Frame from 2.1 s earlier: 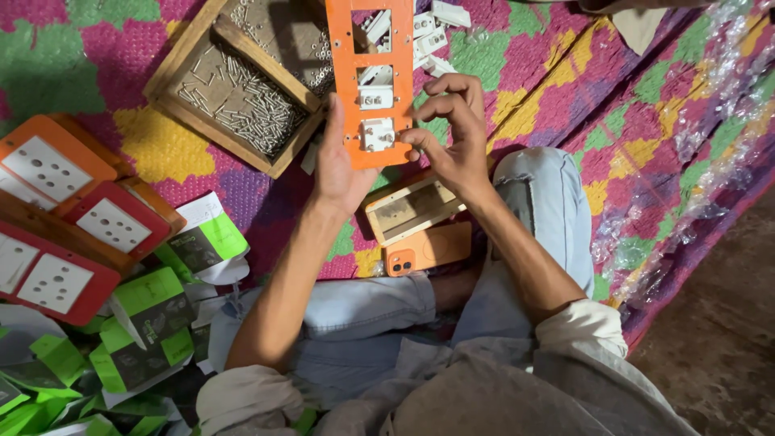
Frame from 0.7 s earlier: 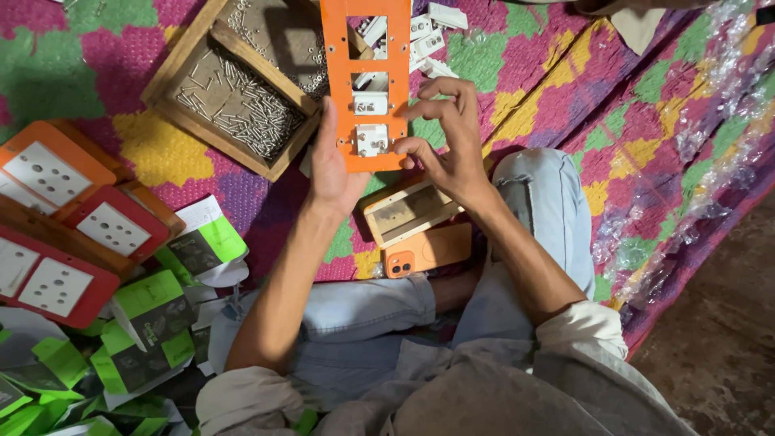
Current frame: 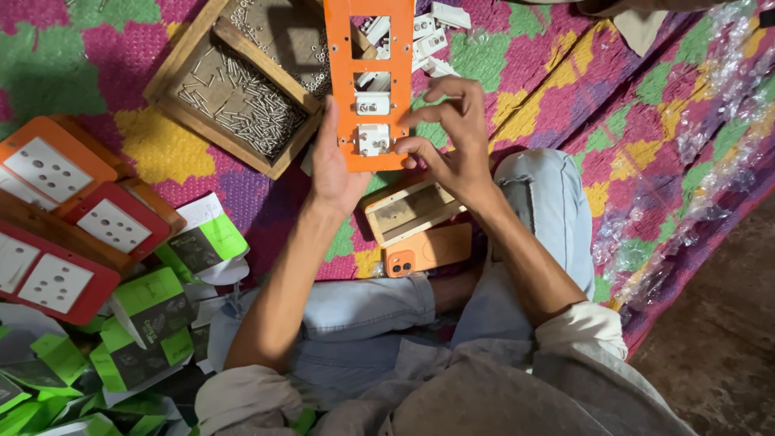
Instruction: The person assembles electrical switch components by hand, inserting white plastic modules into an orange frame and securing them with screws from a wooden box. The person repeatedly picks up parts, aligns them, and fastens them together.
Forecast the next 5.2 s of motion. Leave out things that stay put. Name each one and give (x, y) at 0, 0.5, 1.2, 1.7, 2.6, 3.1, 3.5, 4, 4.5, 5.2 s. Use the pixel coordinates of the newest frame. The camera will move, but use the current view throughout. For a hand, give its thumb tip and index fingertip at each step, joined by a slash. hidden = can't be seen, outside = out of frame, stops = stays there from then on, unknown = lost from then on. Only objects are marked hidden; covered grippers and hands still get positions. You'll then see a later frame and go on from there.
orange switchboard faceplate: (368, 73) (414, 79) (394, 97) (397, 97) (409, 103) (396, 100) (385, 102) (390, 103) (398, 105) (401, 109)
left hand: (323, 100)/(382, 89) (397, 127)/(375, 91) (404, 134)/(399, 108) (406, 131)/(400, 110) (419, 137)/(411, 118) (403, 126)/(397, 104) (399, 132)/(393, 116) (400, 137)/(393, 120) (405, 139)/(399, 120) (408, 142)/(402, 123)
right hand: (395, 150)/(407, 121) (404, 132)/(407, 86) (405, 152)/(407, 87) (399, 156)/(443, 58) (279, 126)/(271, 117) (383, 100)/(384, 95) (471, 138)/(476, 140) (446, 138)/(440, 128) (425, 139)/(421, 130) (419, 141)/(430, 134)

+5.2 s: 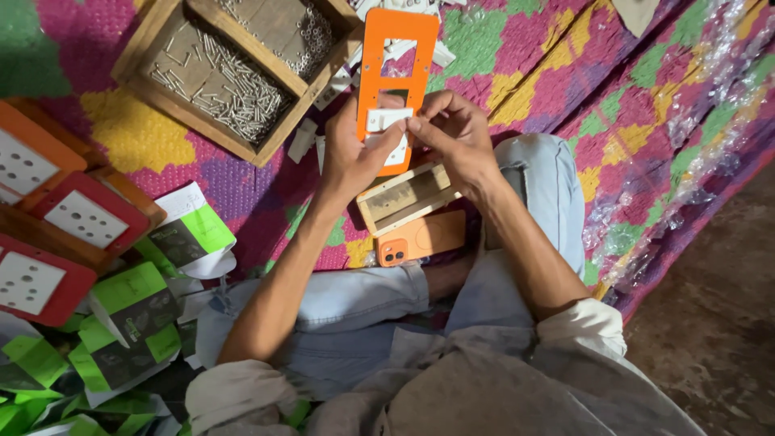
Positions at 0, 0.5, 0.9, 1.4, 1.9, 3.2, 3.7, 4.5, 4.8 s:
left hand: (401, 126)/(395, 106) (400, 128)/(393, 108) (399, 124)/(390, 106) (401, 128)/(394, 108) (404, 130)/(397, 113) (400, 135)/(397, 116) (398, 124)/(391, 112) (400, 131)/(393, 113) (385, 118)/(377, 96)
right hand: (412, 125)/(424, 117) (413, 128)/(418, 101) (413, 127)/(415, 96) (412, 123)/(416, 99) (411, 125)/(418, 107) (411, 122)/(419, 117) (407, 122)/(412, 112) (404, 118)/(406, 114) (400, 118)/(390, 96)

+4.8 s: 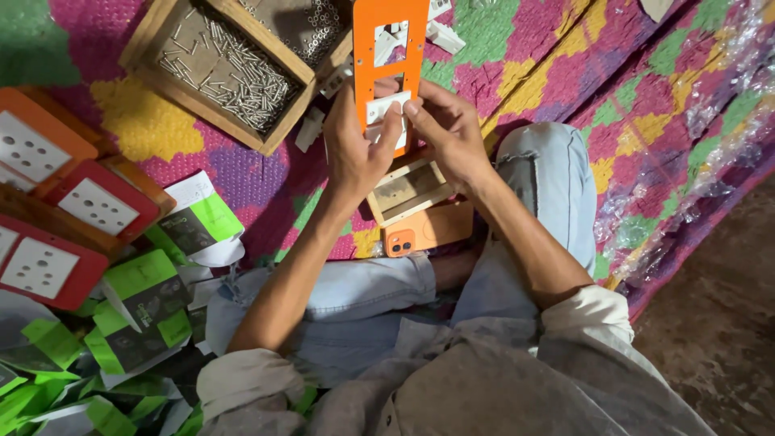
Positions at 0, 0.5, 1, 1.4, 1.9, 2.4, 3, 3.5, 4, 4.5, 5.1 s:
orange switchboard faceplate: (387, 73) (387, 71) (413, 53) (416, 108) (421, 123) (169, 17) (215, 7) (259, 15) (386, 79) stops
left hand: (393, 106)/(385, 84) (394, 108)/(384, 88) (437, 153)/(377, 65) (423, 142)/(434, 96) (447, 175)/(430, 98) (133, 47)/outside (148, 65)/outside (185, 61)/(272, 1) (324, 79)/(409, 76) (327, 79)/(406, 67) (326, 75)/(409, 69)
right hand: (408, 106)/(398, 84) (414, 108)/(407, 84) (481, 72)/(466, 61) (482, 88)/(466, 79) (514, 48)/(471, 59) (308, 7)/outside (323, 19)/(317, 6) (348, 5)/(358, 4) (426, 90)/(422, 77) (418, 87)/(415, 74) (414, 84)/(420, 69)

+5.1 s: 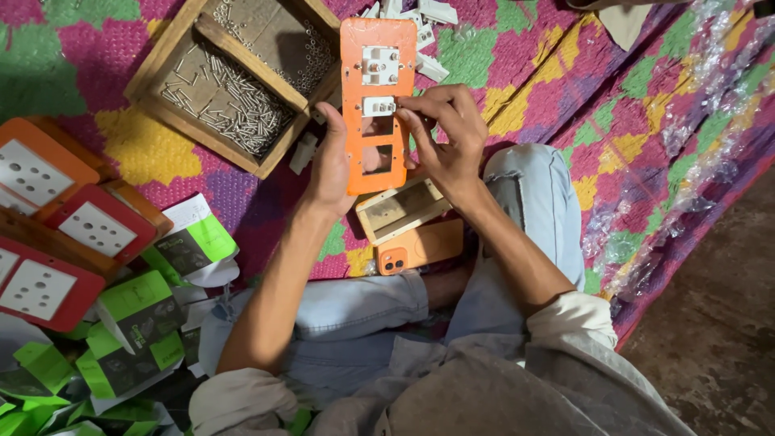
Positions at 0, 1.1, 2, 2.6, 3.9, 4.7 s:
orange switchboard faceplate: (377, 105) (377, 106) (376, 107) (375, 107) (357, 99) (356, 99)
left hand: (318, 106)/(397, 98) (320, 104)/(398, 96) (331, 99)/(397, 100) (327, 102)/(389, 97) (307, 95)/(377, 85) (307, 93)/(376, 85)
right hand: (401, 112)/(406, 98) (400, 110)/(410, 100) (400, 111)/(404, 98) (387, 130)/(400, 93) (389, 141)/(396, 96) (384, 138)/(387, 93)

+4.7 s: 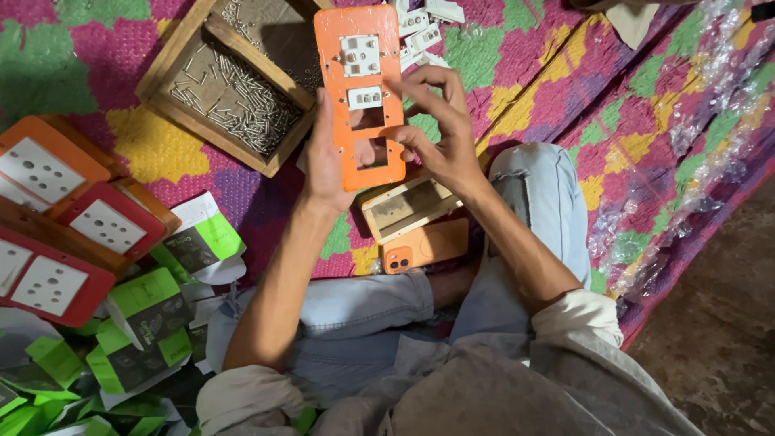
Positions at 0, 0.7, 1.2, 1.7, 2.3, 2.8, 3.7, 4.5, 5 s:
orange switchboard faceplate: (362, 97) (366, 98) (366, 98) (410, 91) (414, 98) (411, 91) (415, 168) (409, 145) (400, 124)
white switch module: hidden hidden hidden hidden hidden hidden hidden (432, 107) (412, 116)
left hand: (314, 91)/(382, 83) (317, 94)/(380, 80) (318, 91)/(383, 81) (394, 131)/(385, 86) (388, 133)/(372, 73) (394, 133)/(366, 75) (424, 161)/(397, 147) (404, 133)/(376, 128) (389, 117)/(366, 117)
right hand: (390, 136)/(393, 91) (389, 132)/(403, 98) (390, 131)/(407, 102) (433, 114)/(425, 84) (421, 113)/(416, 90) (406, 131)/(418, 82) (406, 102)/(407, 72) (428, 124)/(448, 102) (418, 143)/(432, 132)

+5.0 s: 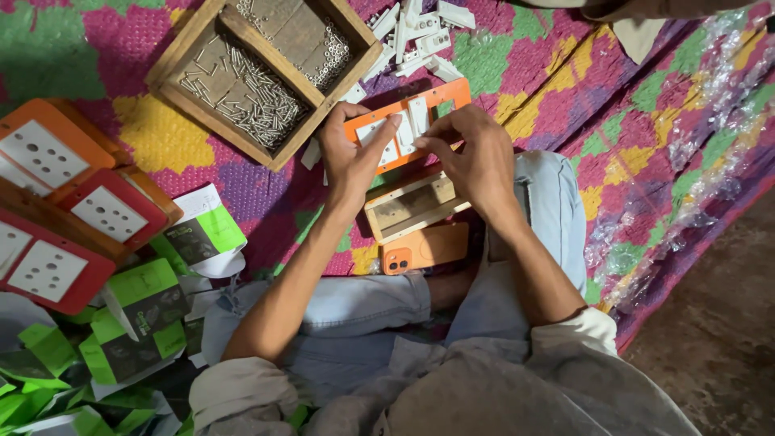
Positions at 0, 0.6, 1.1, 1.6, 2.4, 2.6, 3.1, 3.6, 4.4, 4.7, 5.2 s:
orange switchboard faceplate: (407, 126) (407, 128) (412, 136) (434, 139) (419, 141) (421, 142) (417, 143) (415, 145) (435, 134) (428, 139) (436, 147)
white switch module: (419, 119) (418, 126) (423, 134) (445, 137) (433, 139) (430, 141) (427, 144) (428, 143) (444, 135) stops
left hand: (396, 118)/(373, 117) (393, 121)/(370, 120) (401, 129)/(380, 123) (430, 133)/(409, 139) (414, 127)/(389, 125) (413, 132)/(384, 129) (413, 133)/(385, 133) (417, 138)/(388, 133) (434, 173)/(435, 116) (429, 179)/(431, 119) (412, 179)/(432, 138)
right hand: (423, 145)/(437, 135) (435, 147)/(418, 124) (419, 110)/(424, 90) (259, 110)/(233, 94) (448, 92)/(452, 86) (455, 134)/(457, 122) (439, 135)/(441, 127) (435, 130)/(457, 115) (481, 98)/(474, 101) (438, 90)/(437, 67) (332, 52)/(332, 52)

